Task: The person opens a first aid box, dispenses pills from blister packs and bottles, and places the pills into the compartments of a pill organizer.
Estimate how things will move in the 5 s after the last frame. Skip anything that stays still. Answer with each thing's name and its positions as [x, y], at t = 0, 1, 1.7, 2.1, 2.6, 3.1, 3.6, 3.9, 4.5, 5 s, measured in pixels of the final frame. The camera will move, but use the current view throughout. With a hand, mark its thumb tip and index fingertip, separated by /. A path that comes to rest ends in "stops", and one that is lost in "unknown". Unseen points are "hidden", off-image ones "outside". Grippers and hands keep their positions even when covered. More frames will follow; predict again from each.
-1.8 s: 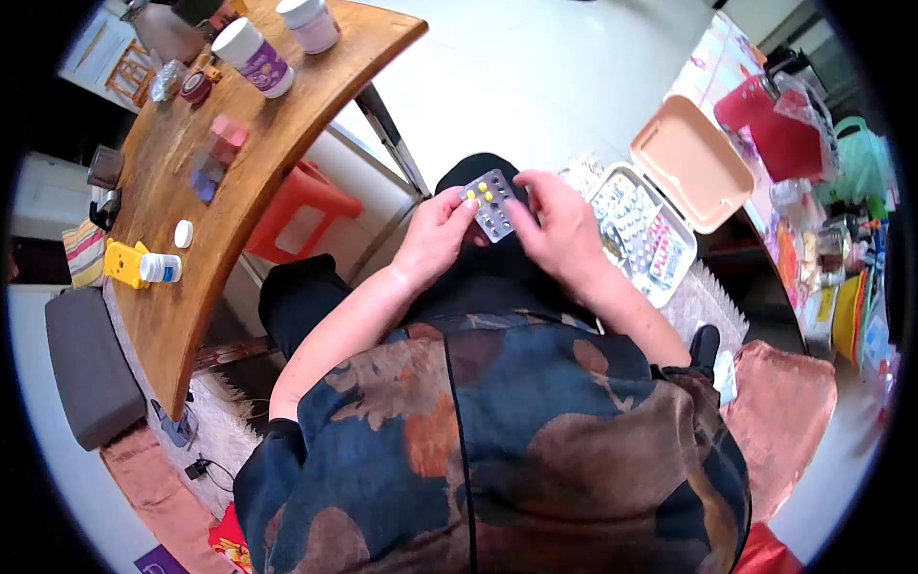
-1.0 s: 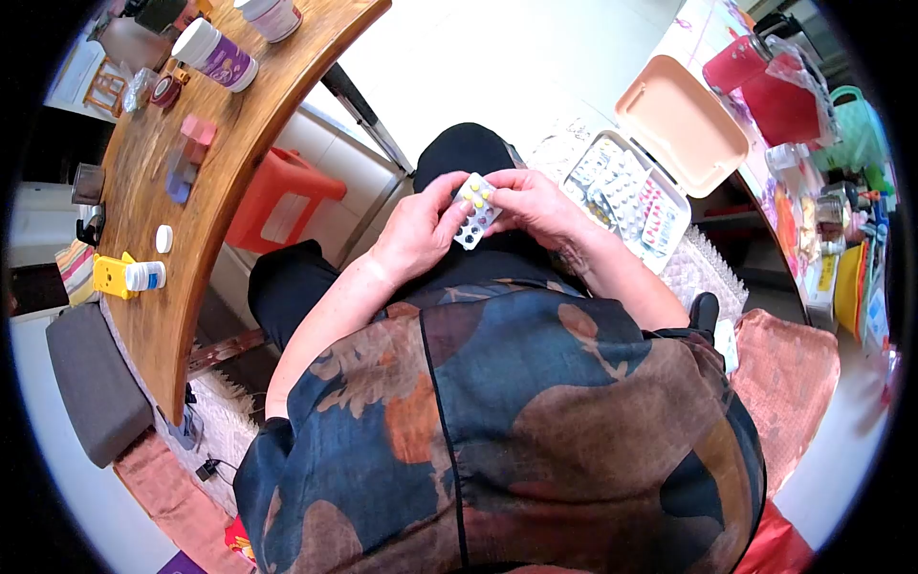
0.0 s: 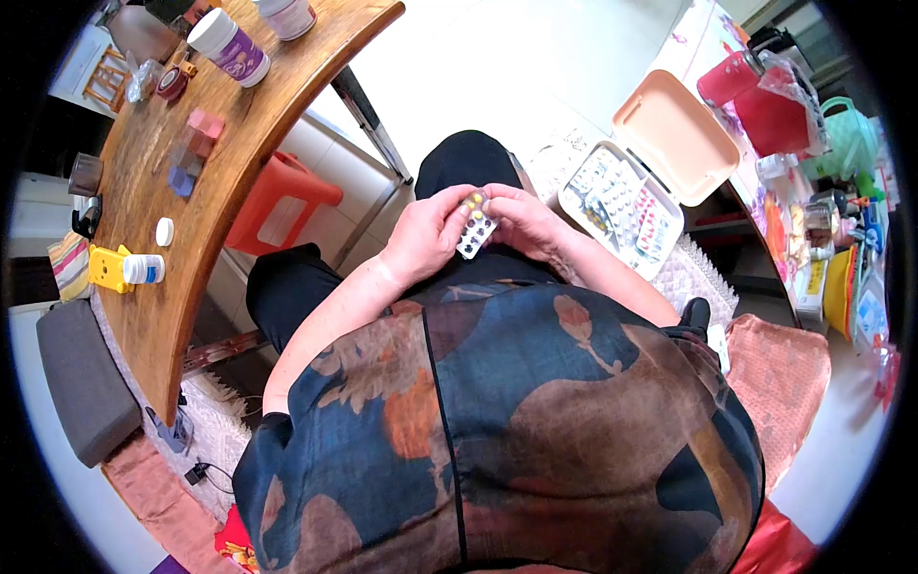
blister pack of yellow pills: [476, 225] [460, 224] [461, 231] [459, 234] [468, 235] [467, 234] [477, 222] [586, 182] [662, 226] [647, 216]
right hand: [483, 206]/[471, 206] [467, 214]/[456, 209] [468, 225]/[459, 225] [467, 225]/[456, 224] [482, 227]/[466, 221] [483, 219]/[466, 214] [504, 210]/[499, 219] [614, 178]/[603, 180] [679, 211]/[674, 213] [661, 204]/[656, 208]

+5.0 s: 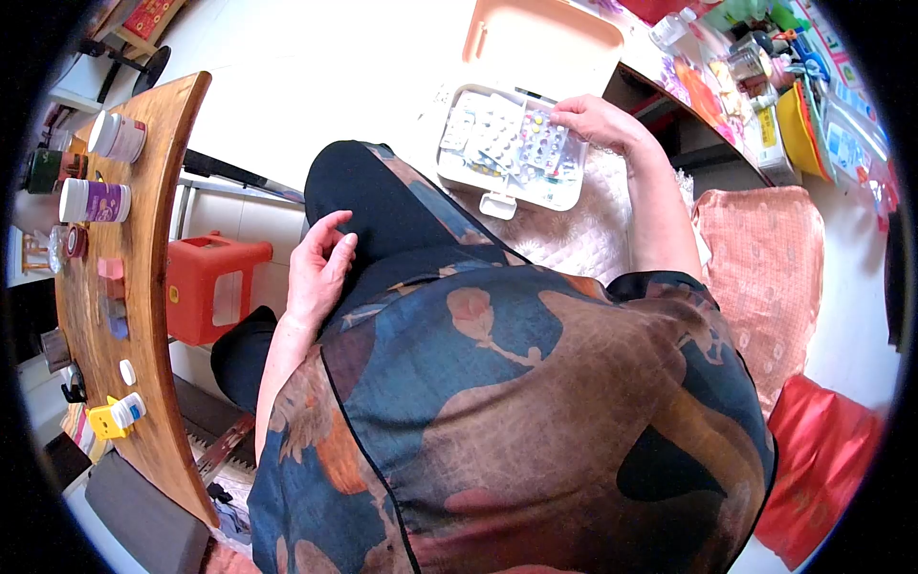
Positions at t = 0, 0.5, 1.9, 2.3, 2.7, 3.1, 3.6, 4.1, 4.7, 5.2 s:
blister pack of yellow pills: [542, 141] [525, 158] hidden hidden hidden hidden hidden hidden hidden hidden
right hand: [551, 121]/[550, 128] [562, 117]/[562, 113] [524, 148]/[522, 116] [517, 150]/[515, 116] [497, 144]/[494, 110] [465, 106]/[467, 100] [483, 112]/[489, 106] [499, 99]/[498, 97] [491, 104]/[493, 100] [465, 115]/[468, 110]

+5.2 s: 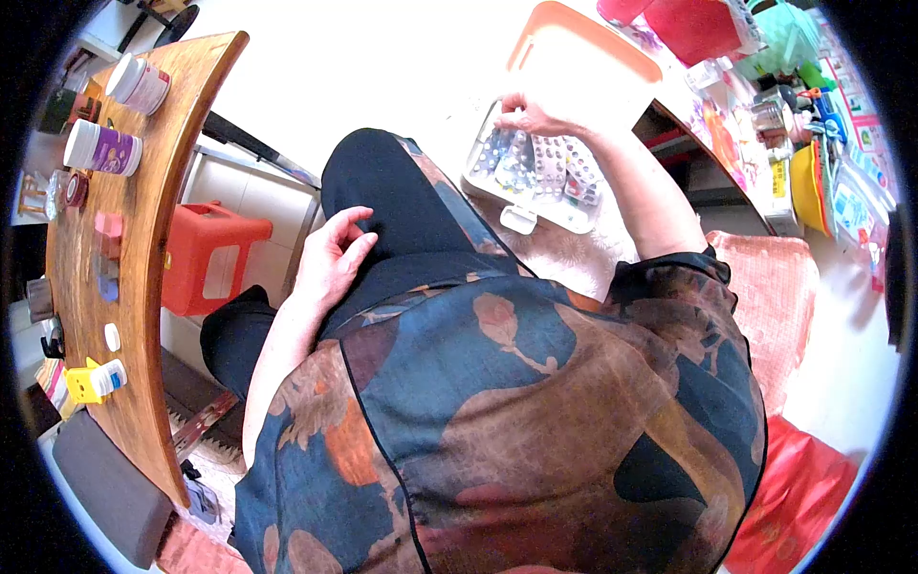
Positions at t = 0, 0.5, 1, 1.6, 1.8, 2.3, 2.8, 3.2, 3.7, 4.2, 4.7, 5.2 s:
blister pack of white pills: hidden [497, 129] [392, 176] [186, 265] [156, 287] [121, 311] [129, 293] [119, 304] [102, 325] [99, 324] [102, 356] [104, 410]
loose yellow pills: hidden hidden hidden hidden hidden hidden hidden hidden [118, 318] [105, 310] [94, 302] [75, 351]
left hand: [372, 239]/[369, 213] [372, 239]/[370, 213] [356, 208]/[361, 183] [185, 282]/[182, 264] [157, 308]/[152, 291] [127, 334]/[118, 319] [132, 322]/[122, 307] [123, 326]/[114, 310] [106, 344]/[101, 323] [102, 341]/[99, 320] [112, 374]/[93, 347] [112, 425]/[105, 417]
right hand: [503, 126]/[505, 121] [500, 101]/[502, 94] [408, 125]/[413, 127] [192, 251]/[203, 272] [168, 285]/[169, 296] [132, 304]/[138, 314] [140, 287]/[140, 295] [125, 296]/[126, 305] [104, 315]/[111, 319] [100, 304]/[111, 314] [73, 288]/[73, 296] [65, 355]/[58, 349]

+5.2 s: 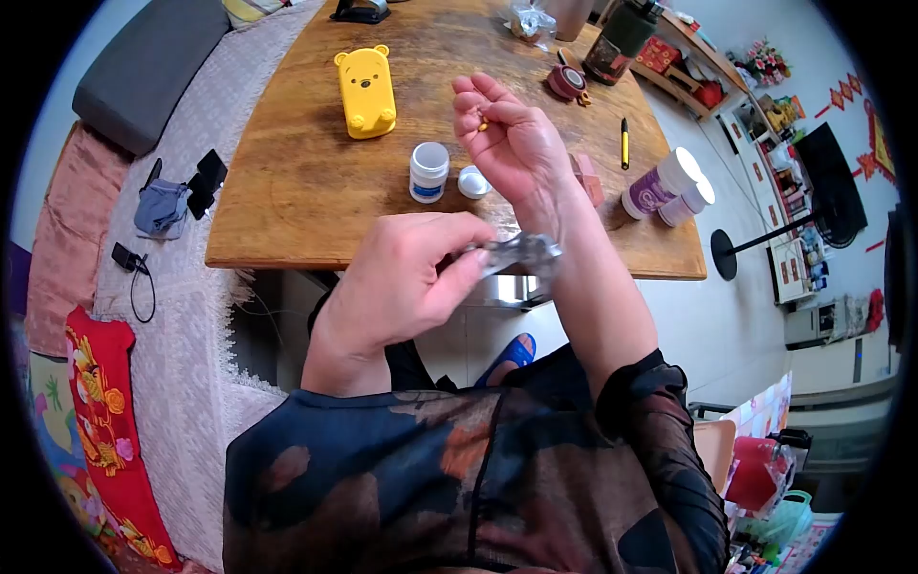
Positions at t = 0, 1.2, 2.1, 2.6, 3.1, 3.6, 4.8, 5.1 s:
blister pack of white pills: [514, 255] [460, 209] [459, 203] [496, 233] [575, 327] [567, 331] [566, 309] [575, 305]
loose yellow pills: [483, 125] [432, 129] hidden hidden hidden hidden hidden hidden
left hand: [477, 256]/[487, 242] [436, 198]/[438, 189] [429, 198]/[430, 186] [459, 232]/[458, 222] [570, 310]/[563, 315] [570, 312]/[565, 316] [557, 294]/[552, 292] [560, 291]/[555, 288]
right hand: [484, 103]/[477, 78] [451, 74]/[407, 88] [472, 71]/[420, 88] [522, 248]/[513, 223] [595, 322]/[575, 311] [572, 329]/[547, 324] [591, 283]/[562, 289] [608, 282]/[595, 271]

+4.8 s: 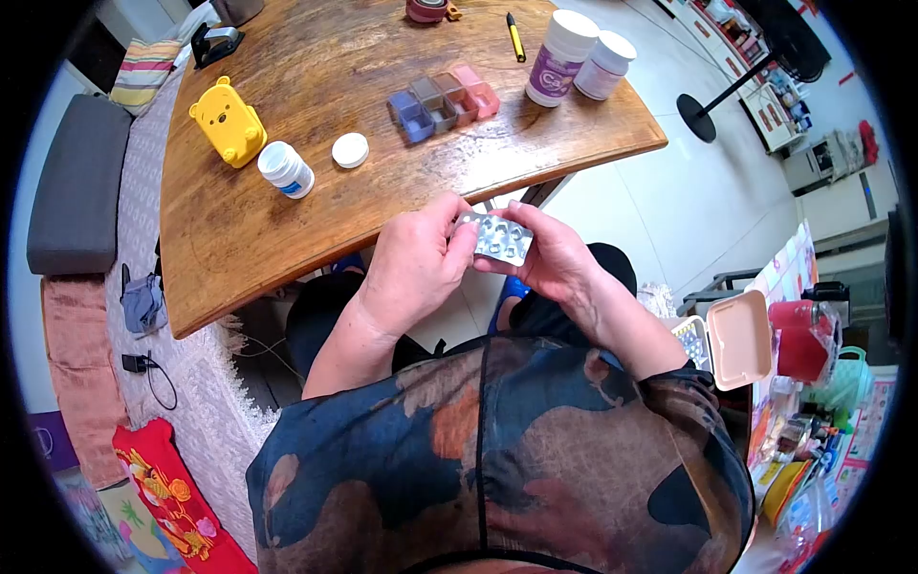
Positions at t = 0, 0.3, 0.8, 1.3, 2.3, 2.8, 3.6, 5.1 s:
blister pack of white pills: [493, 237] [489, 232] [481, 230] [469, 217] [609, 335] [662, 336] hidden hidden
small silver blister pack: hidden hidden hidden hidden hidden hidden [694, 328] [526, 221]
left hand: [470, 226]/[467, 226] [462, 224]/[458, 223] [452, 221]/[450, 219] [453, 207]/[454, 204] [615, 337]/[613, 330] [666, 345]/[671, 333] [691, 325]/[684, 328] [518, 224]/[516, 216]
right hand: [515, 198]/[486, 216] [530, 190]/[512, 182] [444, 99]/[442, 90] [498, 157]/[488, 140] [708, 335]/[704, 329] [711, 338]/[707, 337] [704, 333]/[697, 330] [535, 217]/[510, 212]

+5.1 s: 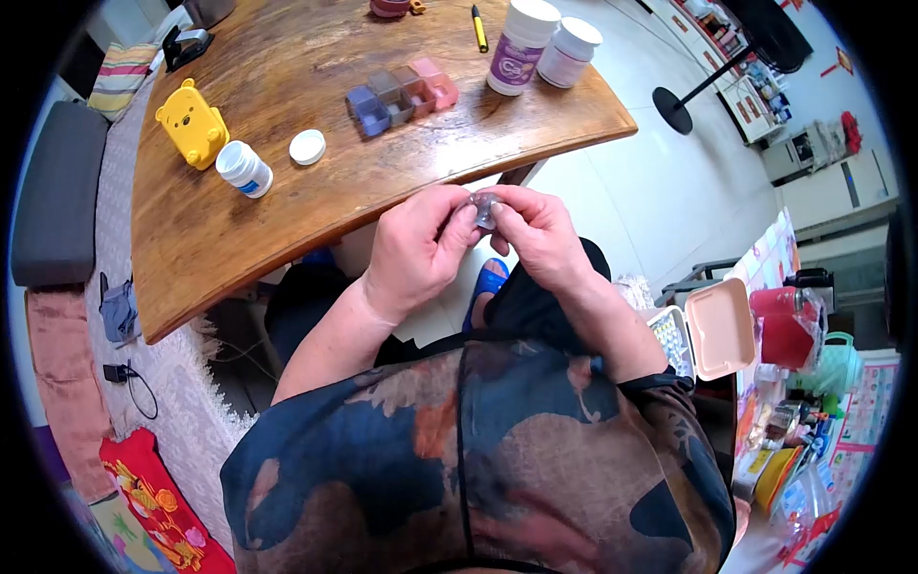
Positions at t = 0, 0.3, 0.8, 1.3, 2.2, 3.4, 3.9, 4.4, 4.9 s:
small silver blister pack: [483, 211] [501, 224] [492, 224] [494, 224] [499, 225] [521, 243] hidden hidden hidden
left hand: [474, 214]/[472, 205] [497, 233]/[498, 223] [490, 218]/[486, 218] [483, 214]/[480, 215] [481, 221]/[478, 218] [514, 232]/[516, 226] [534, 257]/[534, 245] [541, 268]/[539, 260] [533, 292]/[534, 289]
right hand: [493, 207]/[468, 202] [502, 214]/[482, 212] [513, 215]/[494, 213] [520, 205]/[494, 213] [453, 138]/[449, 132] [538, 242]/[537, 223] [825, 323]/[828, 315] [818, 340]/[818, 338] [710, 394]/[706, 394]

